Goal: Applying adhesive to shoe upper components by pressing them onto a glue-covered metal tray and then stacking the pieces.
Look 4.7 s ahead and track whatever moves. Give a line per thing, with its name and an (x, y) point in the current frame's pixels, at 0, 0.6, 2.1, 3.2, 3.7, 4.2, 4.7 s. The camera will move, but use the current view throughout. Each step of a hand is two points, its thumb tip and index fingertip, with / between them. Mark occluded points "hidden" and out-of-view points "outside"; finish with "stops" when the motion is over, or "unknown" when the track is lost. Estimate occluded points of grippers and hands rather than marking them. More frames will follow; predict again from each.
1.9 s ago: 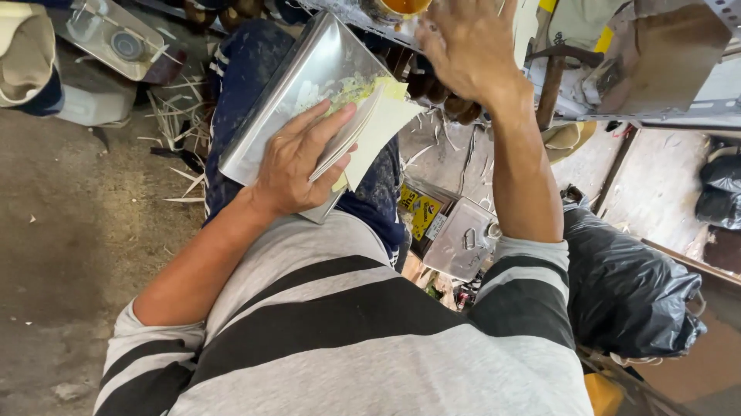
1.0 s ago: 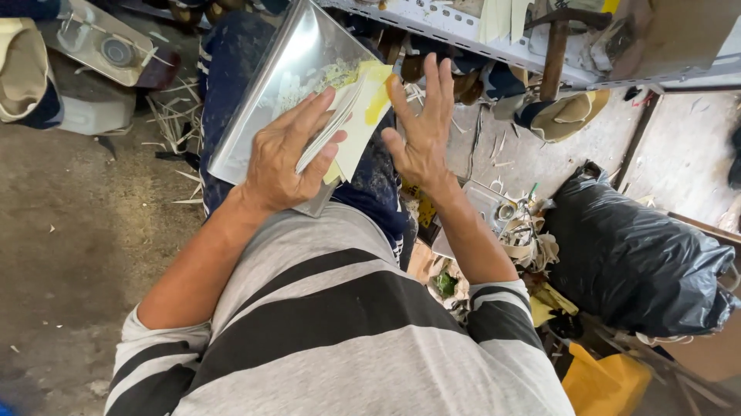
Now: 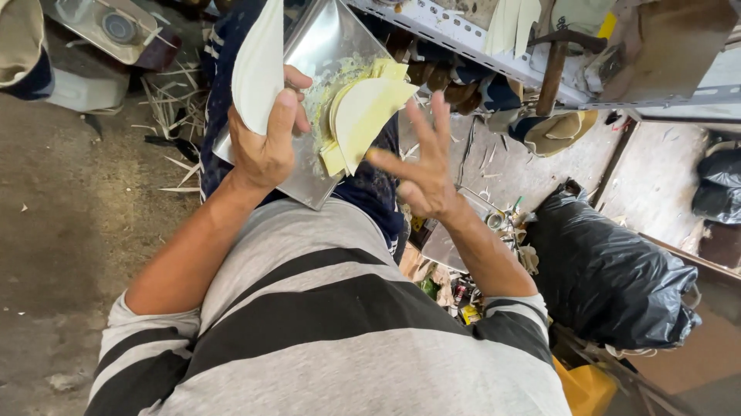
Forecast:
stack of white half-moon pieces: (259, 64) (251, 62) (238, 68) (318, 99) (301, 95) (308, 92) (312, 98)
left hand: (289, 96)/(307, 86) (279, 93)/(300, 86) (267, 94)/(288, 82) (322, 127)/(319, 74) (315, 117)/(302, 59) (321, 119)/(311, 62) (327, 125)/(317, 66)
right hand: (399, 184)/(368, 149) (374, 150)/(373, 103) (350, 151)/(344, 137) (404, 101)/(417, 86) outside/(435, 2) outside (401, 145)/(385, 111)

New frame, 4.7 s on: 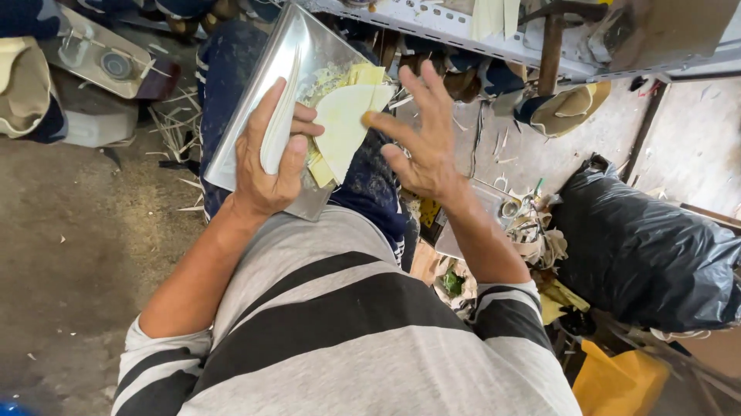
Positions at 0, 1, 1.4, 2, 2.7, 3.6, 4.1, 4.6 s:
stack of white half-moon pieces: (280, 116) (281, 105) (281, 78) (281, 110) (237, 104) (234, 99) (221, 107) (223, 136)
notched white strip: hidden hidden hidden hidden hidden (489, 6) (488, 8) (333, 120)
left hand: (299, 141)/(281, 83) (297, 130)/(276, 76) (295, 108)/(258, 58) (300, 135)/(251, 94) (258, 130)/(221, 82) (261, 125)/(218, 73) (256, 130)/(211, 80) (258, 148)/(207, 102)
right hand: (383, 149)/(365, 116) (356, 155)/(350, 115) (401, 147)/(369, 114) (360, 166)/(344, 123) (340, 184)/(310, 143) outside (502, 36)/outside (314, 173)/(352, 95)

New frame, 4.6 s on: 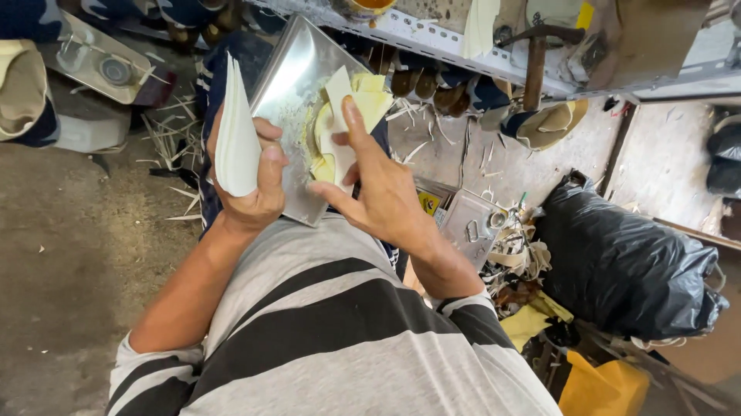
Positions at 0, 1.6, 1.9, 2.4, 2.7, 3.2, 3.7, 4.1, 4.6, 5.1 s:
stack of white half-moon pieces: (236, 133) (350, 117) (349, 118) (339, 114) (254, 94) (238, 101) (234, 108) (227, 105) (234, 103) (238, 104)
notched white strip: (340, 121) (354, 132) stops
left hand: (269, 146)/(224, 99) (342, 150)/(329, 95) (349, 141)/(336, 88) (335, 139)/(328, 93) (284, 123)/(272, 78) (267, 120)/(234, 71) (262, 121)/(228, 73) (258, 122)/(223, 70) (261, 118)/(229, 65) (265, 117)/(230, 67)
right hand: (324, 170)/(363, 96) (406, 14)/(427, 39) (442, 87)/(420, 46) (375, 141)/(366, 107) (375, 141)/(370, 89) (337, 182)/(340, 129) (320, 235)/(305, 193) (323, 180)/(332, 110) (360, 132)/(336, 103) (339, 159)/(331, 126)

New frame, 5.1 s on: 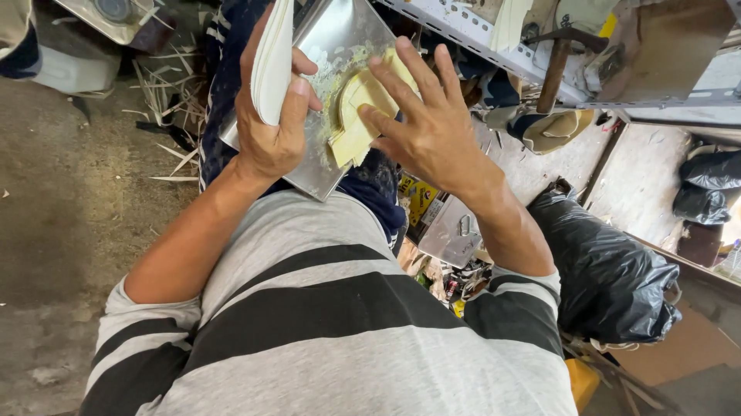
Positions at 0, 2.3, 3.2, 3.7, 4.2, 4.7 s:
stack of white half-moon pieces: (272, 60) (331, 79) (363, 104) (288, 68) (280, 70) (279, 73)
left hand: (299, 80)/(270, 18) (334, 106)/(334, 52) (355, 133)/(362, 77) (314, 100)/(292, 37) (305, 99)/(284, 36) (311, 104)/(282, 39)
right hand: (358, 136)/(358, 100) outside/(443, 11) (384, 152)/(377, 120) (369, 136)/(379, 78) (352, 177)/(339, 135) (359, 162)/(337, 116)

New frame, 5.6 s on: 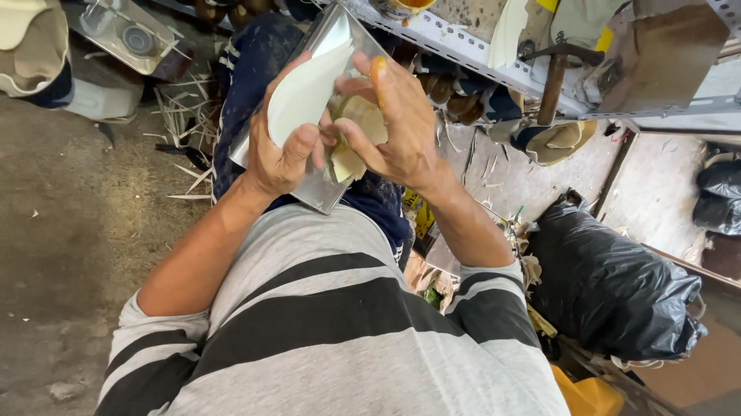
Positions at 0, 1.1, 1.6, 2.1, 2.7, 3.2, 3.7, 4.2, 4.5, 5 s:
stack of white half-moon pieces: (303, 92) (270, 65) (366, 124) (365, 119) (366, 117) (358, 117) (322, 83) (336, 63) (333, 69) (305, 60)
left hand: (309, 127)/(303, 60) (295, 97)/(317, 127) (357, 160)/(360, 107) (366, 150)/(361, 94) (363, 143)/(362, 94) (355, 139)/(357, 95) (327, 107)/(313, 55) (347, 109)/(316, 38) (344, 110)/(311, 51) (318, 94)/(292, 38)
right hand: (333, 116)/(378, 67) (358, 200)/(366, 181) unknown

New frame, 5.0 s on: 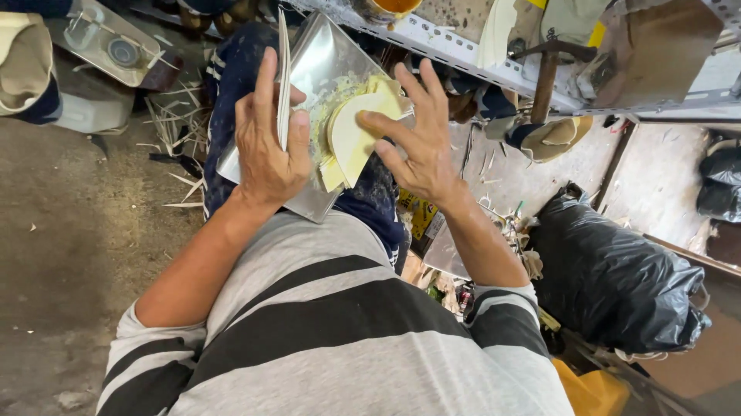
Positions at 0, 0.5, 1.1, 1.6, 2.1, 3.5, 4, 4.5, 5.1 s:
stack of white half-moon pieces: (284, 81) (283, 83) (283, 87) (281, 94) (271, 96) (317, 83) (327, 100) (336, 138) (337, 127)
left hand: (299, 114)/(269, 60) (299, 117)/(269, 62) (297, 121)/(267, 64) (293, 117)/(263, 63) (286, 120)/(257, 65) (332, 122)/(292, 64) (342, 137)/(303, 81) (341, 161)/(335, 115) (338, 158)/(333, 98)
right hand: (375, 138)/(361, 112) (374, 159)/(374, 104) (351, 176)/(329, 122) (370, 211)/(357, 195) (358, 153)/(362, 149) unknown

